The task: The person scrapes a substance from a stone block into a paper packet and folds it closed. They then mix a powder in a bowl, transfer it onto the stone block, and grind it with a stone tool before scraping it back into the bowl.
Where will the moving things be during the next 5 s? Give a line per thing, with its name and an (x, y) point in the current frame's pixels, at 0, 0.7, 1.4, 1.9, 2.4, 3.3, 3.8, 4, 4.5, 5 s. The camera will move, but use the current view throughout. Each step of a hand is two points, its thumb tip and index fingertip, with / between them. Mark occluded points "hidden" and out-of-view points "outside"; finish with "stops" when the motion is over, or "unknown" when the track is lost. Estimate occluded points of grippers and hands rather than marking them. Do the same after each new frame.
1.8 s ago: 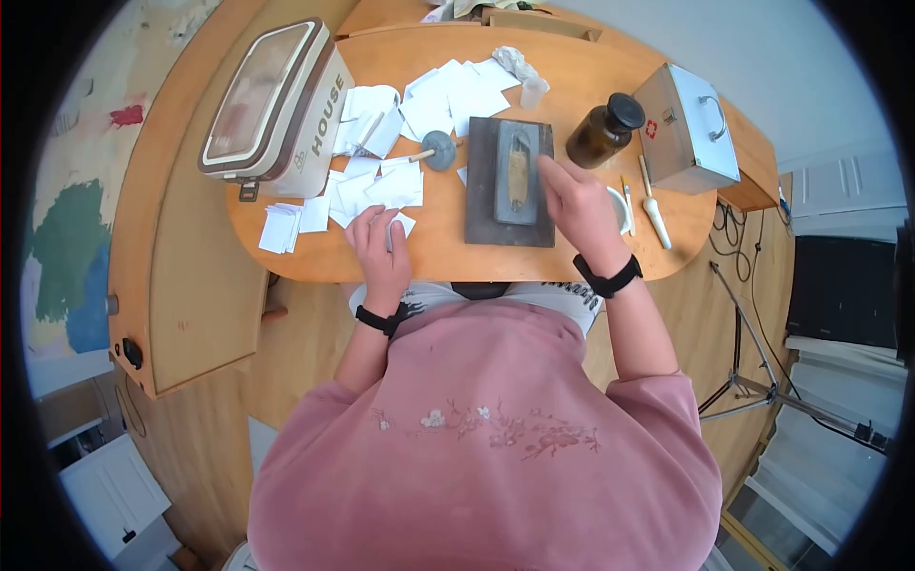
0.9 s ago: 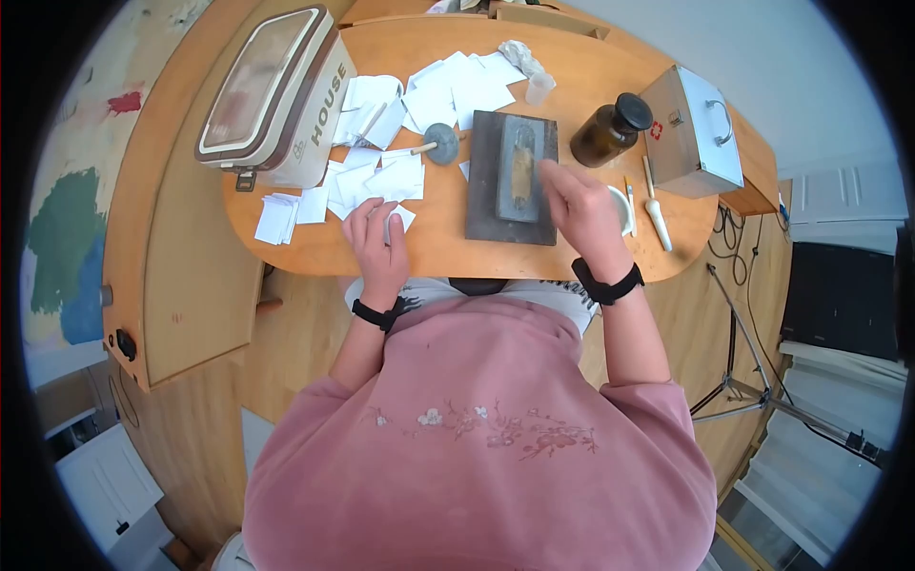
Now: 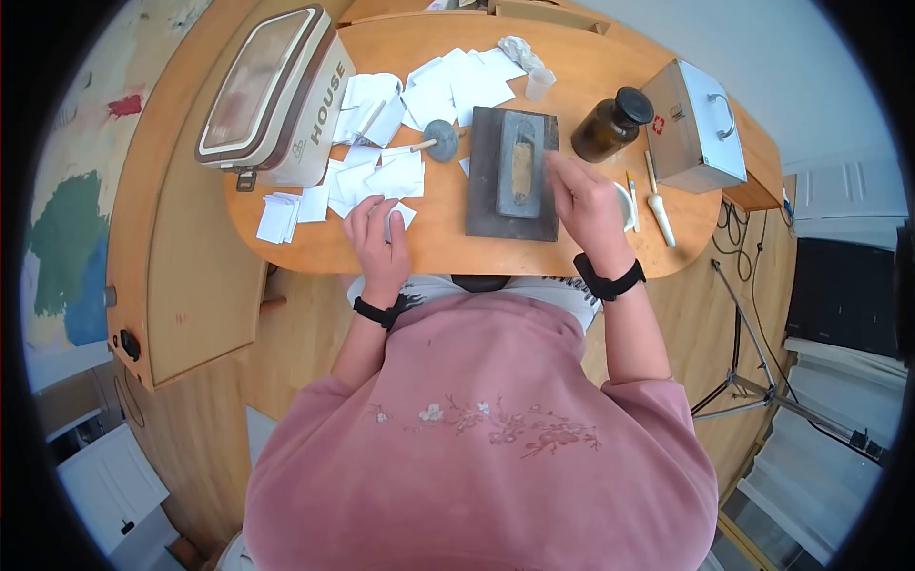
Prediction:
small metal spatula: (540, 151) (539, 216) (536, 198) (537, 198) (537, 188) (536, 219) (531, 208) (524, 199) (529, 206) (529, 206)
right hand: (554, 176)/(550, 158) (558, 236)/(552, 220) (555, 218)/(551, 208) (556, 215)/(551, 204) (554, 200)/(552, 192) (537, 229)/(546, 225) (524, 235)/(536, 225) (515, 231)/(525, 214) (487, 300)/(510, 304) (533, 301)/(539, 292)

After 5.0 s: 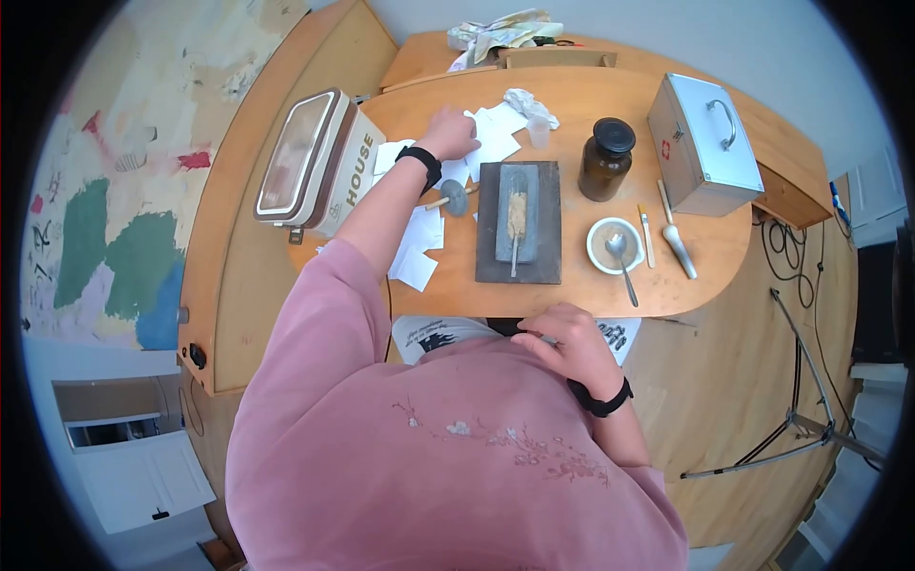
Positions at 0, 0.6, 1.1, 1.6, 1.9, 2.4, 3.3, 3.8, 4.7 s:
small metal spatula: (515, 253) (515, 253) hidden hidden hidden (505, 245) (507, 250) (487, 251) (495, 265)
white paper packet: (466, 128) (444, 142) (449, 248) (449, 249) (447, 259) (457, 248) (473, 219) (477, 217) (464, 240)
left hand: (475, 142)/(469, 133) (453, 150)/(444, 151) (437, 251)/(427, 252) (457, 291)/(443, 214) (462, 291)/(458, 230) (473, 273)/(458, 230) (479, 244)/(479, 200) (483, 240)/(487, 195) (477, 267)/(467, 225)
right hand: (518, 340)/(527, 332) (507, 276)/(510, 254) (464, 266)/(447, 226) (441, 278)/(448, 235) (453, 289)/(447, 247) (516, 275)/(503, 258) (514, 277)/(505, 265) (507, 284)/(486, 269) (519, 275)/(519, 264)

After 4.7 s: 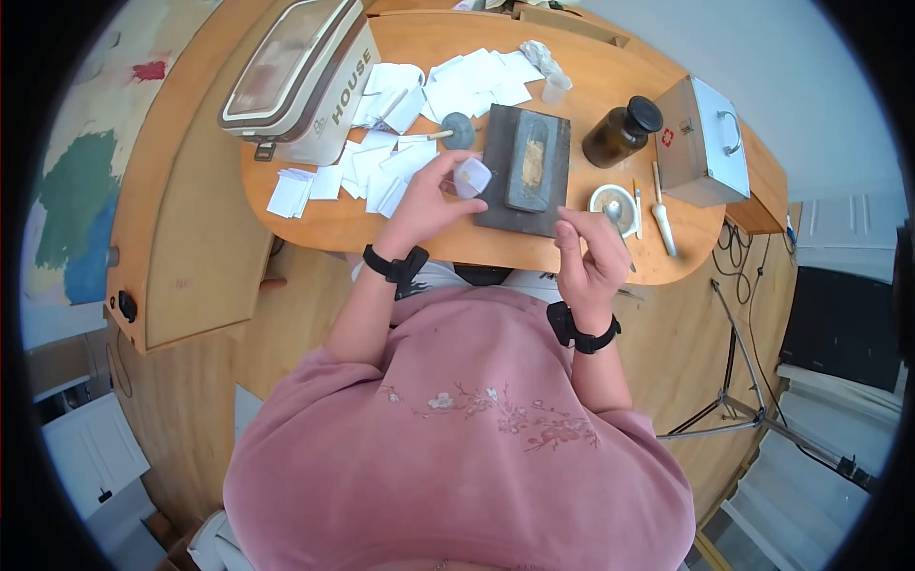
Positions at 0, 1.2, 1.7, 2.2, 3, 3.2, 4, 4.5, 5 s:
small metal spatula: (538, 208) (533, 187) (507, 192) (512, 189) (531, 182) (532, 177) (506, 192) (510, 188) (530, 196)
white paper packet: (472, 177) (486, 160) (492, 163) (481, 173) (465, 168) (465, 166) (489, 165) (480, 172) (452, 179)
left hand: (482, 208)/(478, 162) (490, 186)/(497, 139) (493, 189)/(504, 143) (490, 200)/(491, 153) (485, 198)/(471, 152) (483, 196)/(469, 150) (490, 189)/(501, 146) (487, 198)/(494, 155) (466, 172)/(478, 162)
right hand: (557, 223)/(561, 211) (536, 218)/(534, 200) (517, 232)/(509, 211) (530, 221)/(532, 208) (536, 212)/(532, 200) (536, 206)/(532, 195) (518, 230)/(510, 212) (528, 213)/(529, 203) (519, 218)/(532, 196)

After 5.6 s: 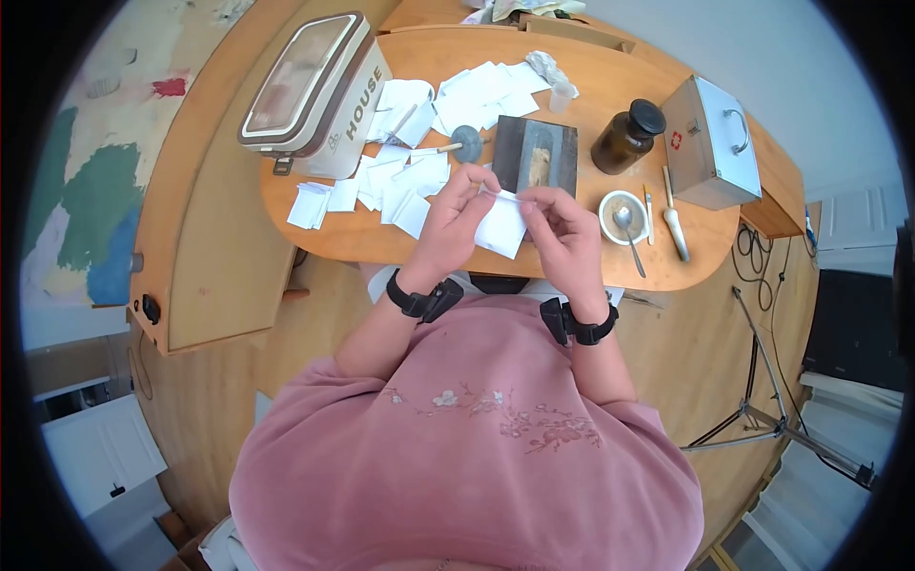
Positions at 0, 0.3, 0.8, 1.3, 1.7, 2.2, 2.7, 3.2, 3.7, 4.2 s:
white paper packet: (500, 224) (495, 226) (461, 227) (389, 188) stops
white paper packet: hidden hidden hidden hidden hidden (465, 90) (476, 77) (505, 192) (483, 226) (479, 226)
left hand: (491, 197)/(495, 187) (488, 205)/(490, 198) (464, 221)/(461, 214) (384, 192)/(385, 194) (379, 156)/(373, 151) (460, 109)/(456, 89) (458, 80)/(465, 76) (476, 210)/(481, 203) (477, 243)/(486, 205) (461, 242)/(468, 205)
right hand: (523, 207)/(519, 201) (513, 211)/(514, 202) (480, 236)/(478, 228) (462, 253)/(464, 247) (471, 258)/(475, 251) (499, 254)/(500, 247) (513, 240)/(514, 230) (531, 199)/(522, 206) (499, 229)/(500, 230) (511, 231)/(510, 229)

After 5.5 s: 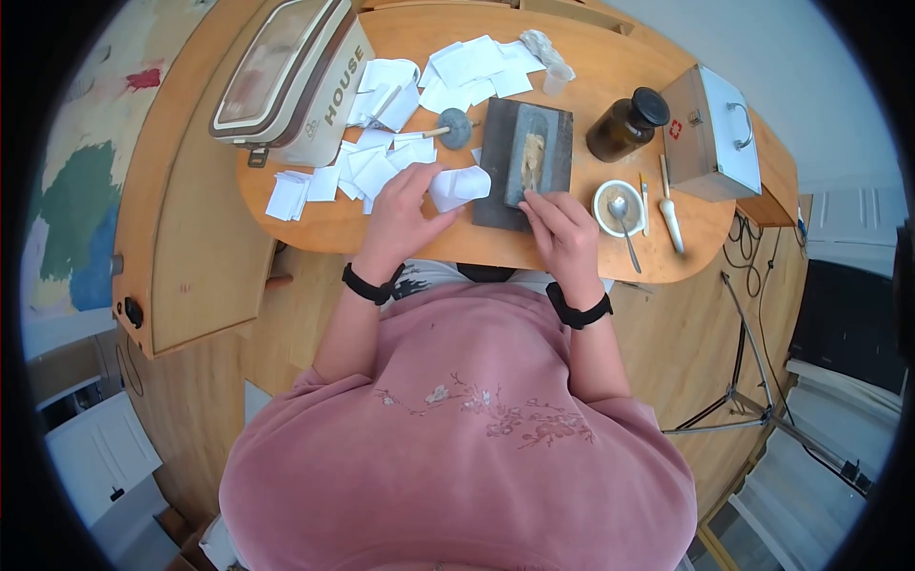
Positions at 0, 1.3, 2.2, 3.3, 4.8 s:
small metal spatula: (529, 186) (503, 196) (567, 154) (541, 145) (538, 153)
white paper packet: (460, 187) (492, 167) (468, 177) (460, 188) (457, 188)
left hand: (454, 207)/(443, 169) (482, 184)/(484, 141) (472, 206)/(458, 159) (463, 213)/(449, 169) (460, 214)/(446, 170)
right hand: (525, 207)/(530, 195) (505, 224)/(505, 206) (589, 166)/(586, 158) (560, 170)/(550, 158) (554, 178)/(548, 165)

